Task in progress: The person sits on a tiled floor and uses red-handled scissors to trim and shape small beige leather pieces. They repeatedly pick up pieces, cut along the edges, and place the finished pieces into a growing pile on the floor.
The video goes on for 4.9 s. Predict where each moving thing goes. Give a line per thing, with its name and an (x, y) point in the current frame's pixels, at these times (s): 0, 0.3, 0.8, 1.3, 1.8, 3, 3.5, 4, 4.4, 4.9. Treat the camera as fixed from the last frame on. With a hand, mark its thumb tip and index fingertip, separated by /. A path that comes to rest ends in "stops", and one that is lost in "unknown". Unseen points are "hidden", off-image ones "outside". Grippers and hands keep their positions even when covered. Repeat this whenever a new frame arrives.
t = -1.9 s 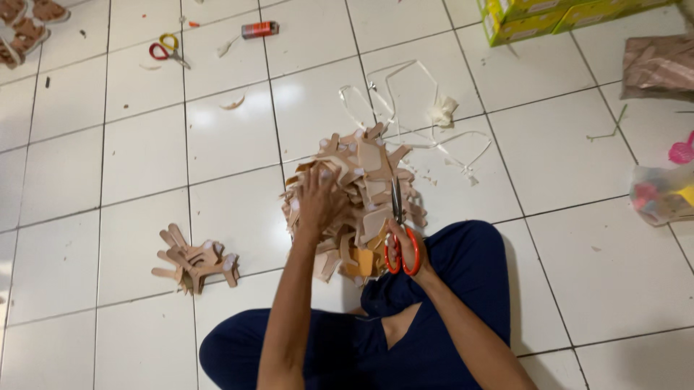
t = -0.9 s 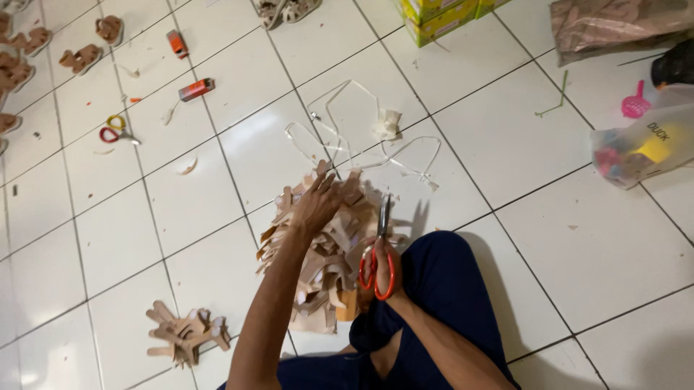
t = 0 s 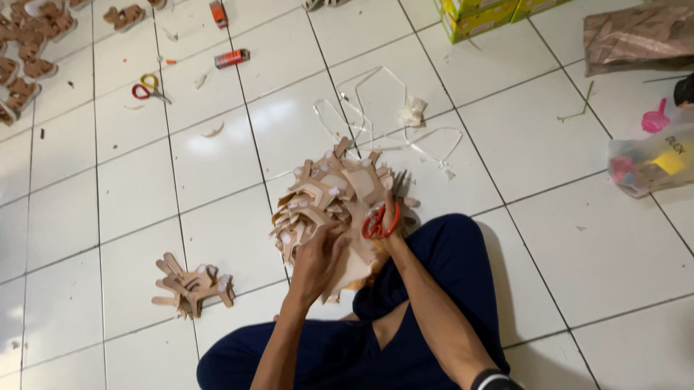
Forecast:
red-handled scissors: (388, 208) (389, 208) (371, 311) (380, 281) (392, 250) (374, 271) (379, 278) (385, 328) (390, 328) (393, 278)
beige leather sandal piece: (349, 263) (333, 314) (321, 296) (336, 298) (345, 279) (313, 272) (316, 286) (296, 273) (295, 275) (327, 277)
left hand: (345, 239)/(339, 222) (317, 303)/(320, 291) (302, 277)/(298, 274) (313, 288)/(313, 282) (319, 301)/(311, 283) (345, 309)/(338, 297) (341, 295)/(348, 288) (318, 292)/(314, 290) (318, 296)/(315, 293) (337, 304)/(341, 299)
right hand: (389, 169)/(374, 199) (391, 173)/(378, 196) (372, 293)/(360, 320) (369, 292)/(370, 292) (374, 258)/(376, 240) (355, 286)/(356, 268) (358, 289)/(363, 275) (382, 322)/(376, 335) (394, 305)/(386, 346) (375, 289)/(378, 285)

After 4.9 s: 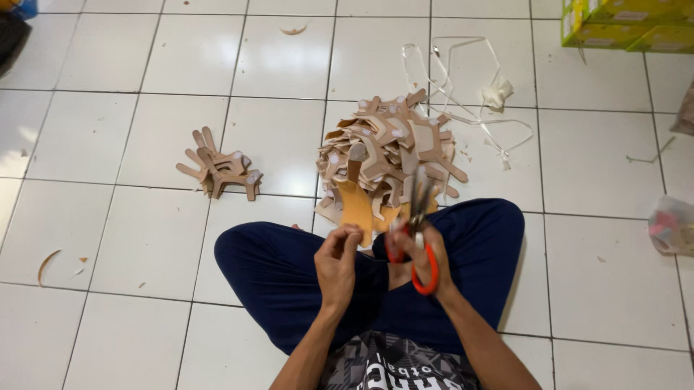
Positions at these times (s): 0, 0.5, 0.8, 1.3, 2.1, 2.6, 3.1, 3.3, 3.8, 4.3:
red-handled scissors: (418, 233) (401, 233) (399, 241) (408, 272) (417, 255) (406, 234) (417, 209) (413, 213) (394, 198) (397, 199)
beige leather sandal piece: (356, 208) (377, 215) (380, 220) (358, 250) (371, 245) (371, 184) (366, 211) (342, 201) (353, 193) (353, 193)
left hand: (356, 235)/(360, 233) (379, 230)/(368, 212) (373, 227)/(371, 219) (350, 223)/(350, 218) (359, 225)/(358, 221) (375, 199)/(379, 203) (381, 224)/(372, 206) (360, 205)/(366, 207) (371, 200)/(373, 205) (374, 200)/(376, 198)
right hand: (398, 236)/(399, 235) (381, 226)/(392, 210) (379, 234)/(390, 218) (404, 271)/(393, 278) (395, 260)/(399, 249) (387, 218)/(402, 201) (395, 211)/(400, 200) (394, 213)/(396, 208) (370, 198)/(374, 191) (378, 194)/(378, 189)

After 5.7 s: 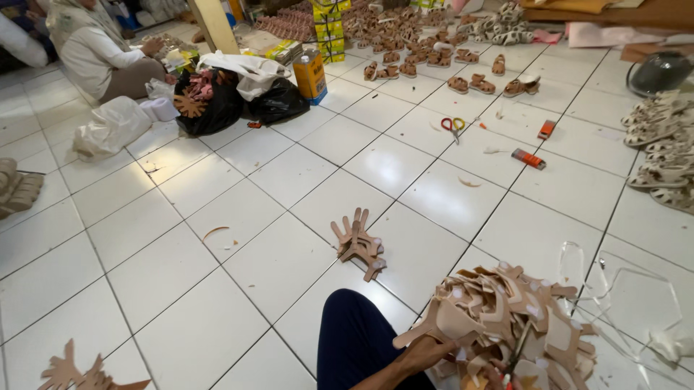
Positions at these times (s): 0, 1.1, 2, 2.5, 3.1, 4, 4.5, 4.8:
red-handled scissors: (512, 368) (500, 377) (500, 380) (501, 380) (497, 384) outside outside outside
beige leather sandal piece: (447, 323) (443, 324) (442, 324) (445, 324) (442, 326) (417, 299) (424, 309) (436, 336)
left hand: (465, 339)/(465, 344) (458, 341)/(459, 349) (458, 340)/(456, 348) (460, 339)/(459, 346) (459, 340)/(456, 348) (439, 325)/(441, 326) (440, 335)/(445, 339) (457, 363)/(461, 364)
right hand: (475, 342)/(480, 341) (479, 358)/(479, 358) (479, 359)/(481, 363) (479, 358)/(486, 363) (477, 358)/(476, 361) outside outside outside

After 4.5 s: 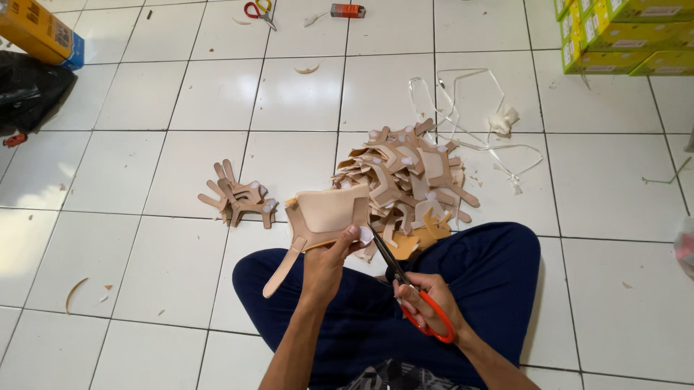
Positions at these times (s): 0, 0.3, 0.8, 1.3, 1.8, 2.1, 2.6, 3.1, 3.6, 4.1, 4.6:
red-handled scissors: (407, 286) (401, 275) (406, 289) (406, 291) (401, 296) (401, 296) (406, 297) (401, 298) (403, 300) (405, 282) (405, 288)
beige leather sandal piece: (327, 217) (348, 230) (340, 220) (349, 222) (354, 219) (359, 219) (372, 228) (370, 232) (370, 219) (382, 225) (378, 225)
left hand: (350, 228)/(357, 226) (373, 239)/(377, 236) (349, 234)/(355, 235) (351, 249)/(357, 252) (341, 229)/(337, 208) (343, 234)/(339, 211) (360, 245)/(359, 222) (350, 239)/(354, 226) (357, 246)/(356, 229) (380, 255)/(372, 236) (368, 240)/(367, 227)
right hand: (404, 285)/(399, 300) (409, 274)/(385, 280) (411, 288)/(392, 298) (412, 291)/(393, 303) (405, 297)/(391, 308) (401, 297)/(390, 307) (399, 301)/(404, 314) (400, 301)/(392, 311) (396, 302)/(397, 316) (402, 283)/(392, 296) (406, 288)/(394, 299)

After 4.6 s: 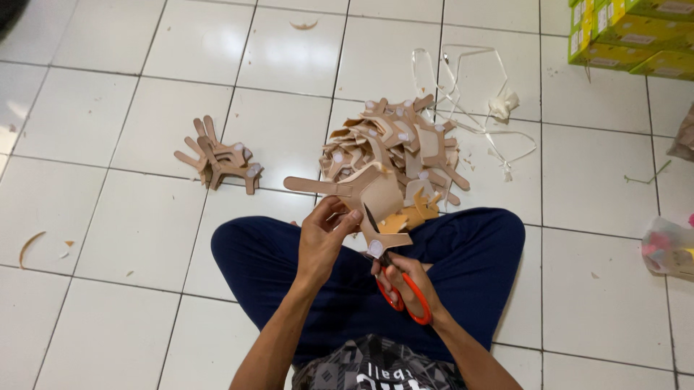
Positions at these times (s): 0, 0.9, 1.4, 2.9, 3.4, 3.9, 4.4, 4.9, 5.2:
red-handled scissors: (388, 265) (391, 259) (394, 262) (407, 277) (402, 279) (407, 257) (403, 250) (430, 212) (437, 205)
beige leather sandal piece: (369, 200) (388, 214) (345, 219) (346, 224) (355, 227) (324, 210) (218, 133) (272, 120) (272, 120)
left hand: (356, 214)/(357, 202) (367, 224)/(364, 216) (341, 206)/(342, 200) (354, 228)/(348, 215) (357, 230)/(351, 216) (331, 213)/(322, 190) (220, 133)/(204, 125) (331, 157)/(311, 138) (390, 168)/(395, 154)
right hand: (390, 265)/(376, 275) (395, 251)/(376, 261) (393, 268)/(382, 269) (400, 286)/(409, 299) (397, 280)/(393, 293) (408, 256)/(397, 268) (403, 245)/(393, 262) (438, 200)/(414, 214) (455, 188)/(422, 199)

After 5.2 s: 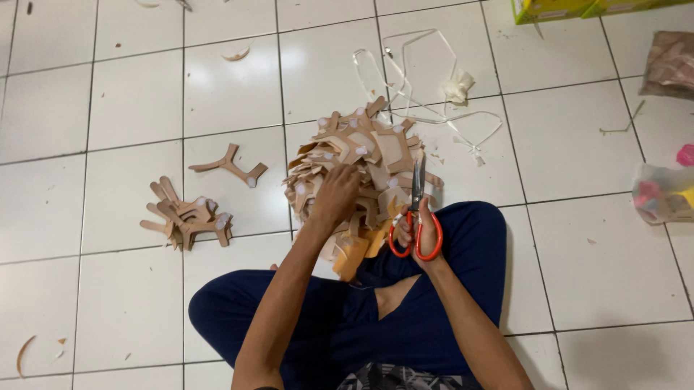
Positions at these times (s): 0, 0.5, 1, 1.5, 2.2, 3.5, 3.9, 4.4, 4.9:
red-handled scissors: (416, 210) (417, 208) (374, 281) (382, 294) (406, 244) (382, 265) (388, 253) (385, 298) (393, 239)
beige leather sandal piece: hidden (340, 213) (321, 236) (325, 246) (350, 239) (357, 264) (327, 234) (306, 223) (353, 250)
left hand: (361, 183)/(362, 167) (356, 212)/(351, 206) (312, 236)/(309, 235) (319, 254)/(317, 248) (329, 263)/(318, 240) (353, 258)/(347, 248) (345, 257)/(349, 257) (327, 251)/(332, 249) (363, 278)/(374, 283)
right hand: (429, 189)/(400, 206) (434, 187)/(402, 201) (382, 275)/(363, 292) (388, 277)/(370, 306) (396, 237)/(395, 222) (363, 265)/(370, 249) (368, 266)/(372, 252) (395, 288)/(378, 313) (366, 252)/(373, 233)

